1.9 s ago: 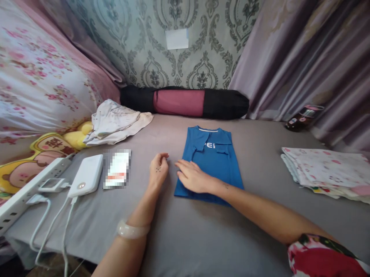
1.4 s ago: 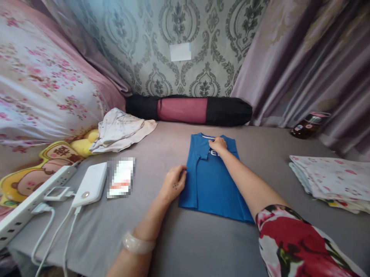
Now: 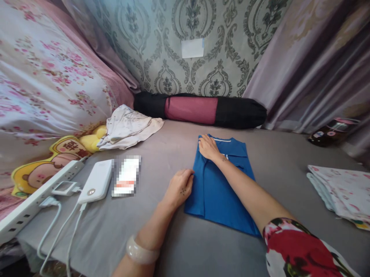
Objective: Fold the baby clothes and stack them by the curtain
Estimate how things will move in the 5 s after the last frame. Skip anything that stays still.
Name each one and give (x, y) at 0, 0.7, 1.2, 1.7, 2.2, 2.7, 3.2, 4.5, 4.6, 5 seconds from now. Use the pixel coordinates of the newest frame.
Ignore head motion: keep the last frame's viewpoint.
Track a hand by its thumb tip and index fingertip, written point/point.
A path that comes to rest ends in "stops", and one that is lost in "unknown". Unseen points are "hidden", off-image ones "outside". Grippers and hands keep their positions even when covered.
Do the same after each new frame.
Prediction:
left hand: (193, 176)/(197, 175) (193, 177)/(197, 176) (193, 177)/(197, 176) (194, 178)/(198, 176) (198, 181)/(202, 179) (207, 191)/(205, 176) (209, 196)/(206, 176) (185, 208)/(201, 199) (182, 204)/(199, 197) (199, 212)/(206, 206)
right hand: (200, 142)/(199, 140) (195, 143)/(200, 138) (198, 141)/(202, 136) (197, 147)/(201, 141) (197, 149)/(201, 142) (231, 167)/(234, 157) (234, 175)/(237, 164) (276, 230)/(255, 213) (276, 228)/(253, 210) (266, 229)/(248, 216)

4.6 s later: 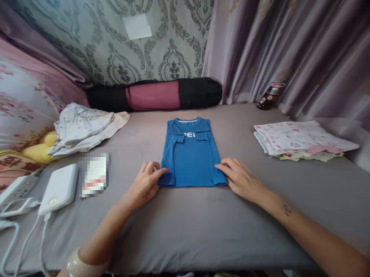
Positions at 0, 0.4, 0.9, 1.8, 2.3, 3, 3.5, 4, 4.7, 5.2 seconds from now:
blue baby shirt: (191, 153) (191, 152) (191, 145) stops
left hand: (155, 182)/(170, 171) (169, 183)/(176, 177) (171, 157)/(171, 156) (176, 158)/(176, 149) (190, 167)/(188, 154) (187, 164)/(185, 153) (187, 164)/(183, 153) (181, 161)/(176, 151) (191, 170)/(193, 166) (189, 166)/(192, 164)
right hand: (229, 175)/(214, 168) (222, 178)/(210, 173) (216, 155)/(213, 153) (208, 156)/(206, 148) (190, 172)/(188, 157) (196, 167)/(192, 154) (197, 167)/(194, 155) (202, 162)/(206, 149) (197, 168)/(193, 158) (203, 164)/(196, 157)

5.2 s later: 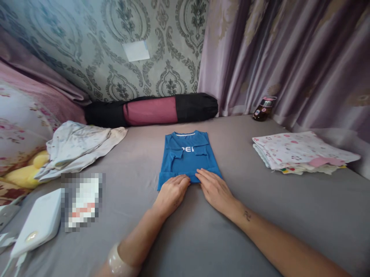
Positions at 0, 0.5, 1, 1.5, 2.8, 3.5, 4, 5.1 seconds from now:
blue baby shirt: (188, 159) (189, 159) (194, 190) (191, 172) (190, 161) stops
left hand: (188, 185)/(191, 182) (162, 184)/(176, 172) (153, 228)/(179, 214) (162, 170)/(164, 172) (165, 152)/(165, 153) (182, 156)/(178, 151) (186, 159)/(184, 151) (181, 156)/(173, 150)
right hand: (203, 182)/(195, 175) (220, 177)/(204, 168) (245, 218)/(216, 208) (218, 165)/(217, 169) (211, 148)/(213, 148) (193, 151)/(192, 146) (189, 160)/(186, 151) (194, 156)/(199, 147)

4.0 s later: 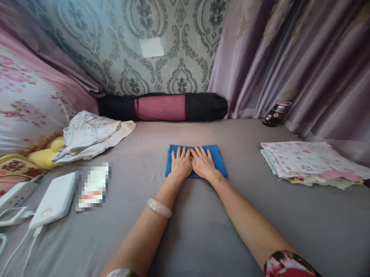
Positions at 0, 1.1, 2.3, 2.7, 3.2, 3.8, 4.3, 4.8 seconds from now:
left hand: (191, 157)/(189, 150) (186, 155)/(179, 147) (185, 152)/(178, 146) (190, 156)/(183, 149) (173, 148)/(174, 145) (163, 149)/(166, 148) (162, 148)/(164, 147) (160, 148)/(163, 147)
right hand: (194, 159)/(191, 150) (200, 155)/(205, 147) (204, 152)/(208, 145) (199, 155)/(203, 148) (194, 154)/(198, 146) (187, 155)/(192, 148) (174, 155)/(179, 148) (168, 154)/(172, 146)

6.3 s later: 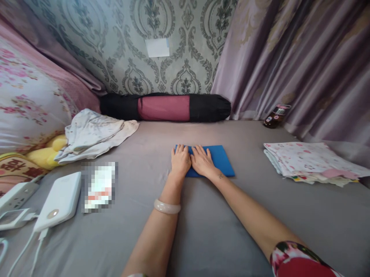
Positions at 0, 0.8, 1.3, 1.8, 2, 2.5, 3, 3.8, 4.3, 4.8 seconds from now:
blue baby shirt: (202, 161) (202, 161) (202, 161) (202, 161) (202, 163) (202, 162) (202, 161) (205, 140) (203, 153) (201, 156)
left hand: (188, 154)/(188, 148) (195, 158)/(193, 151) (196, 158)/(192, 150) (189, 151)/(187, 148) (185, 150)/(187, 147) (186, 151)/(185, 149) (183, 149)/(186, 146) (183, 136)/(188, 133) (179, 161)/(186, 158) (177, 168)/(185, 165)
right hand: (192, 155)/(192, 148) (201, 156)/(202, 148) (210, 154)/(214, 147) (214, 148)/(213, 147) (215, 148)/(213, 147) (213, 151)/(212, 150) (218, 150)/(213, 144) (227, 141)/(221, 138) (227, 163)/(219, 161) (229, 169)/(217, 165)

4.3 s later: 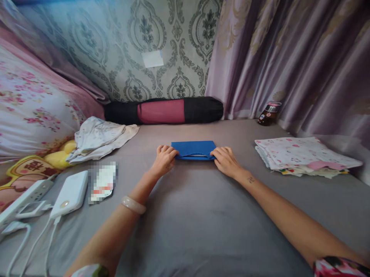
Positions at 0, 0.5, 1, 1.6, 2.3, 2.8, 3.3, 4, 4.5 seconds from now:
left hand: (172, 159)/(179, 155) (171, 165)/(178, 163) (182, 152)/(179, 159) (193, 149)/(190, 144) (193, 149)/(189, 144) (188, 148)/(180, 143) (183, 159)/(176, 151) (179, 159)/(172, 152) (180, 160)/(176, 153)
right hand: (217, 159)/(210, 157) (219, 164)/(208, 162) (215, 162)/(204, 165) (196, 151)/(194, 144) (195, 150)/(194, 144) (199, 149)/(205, 142) (200, 148)/(207, 142) (201, 149)/(207, 143) (189, 150)/(194, 144)

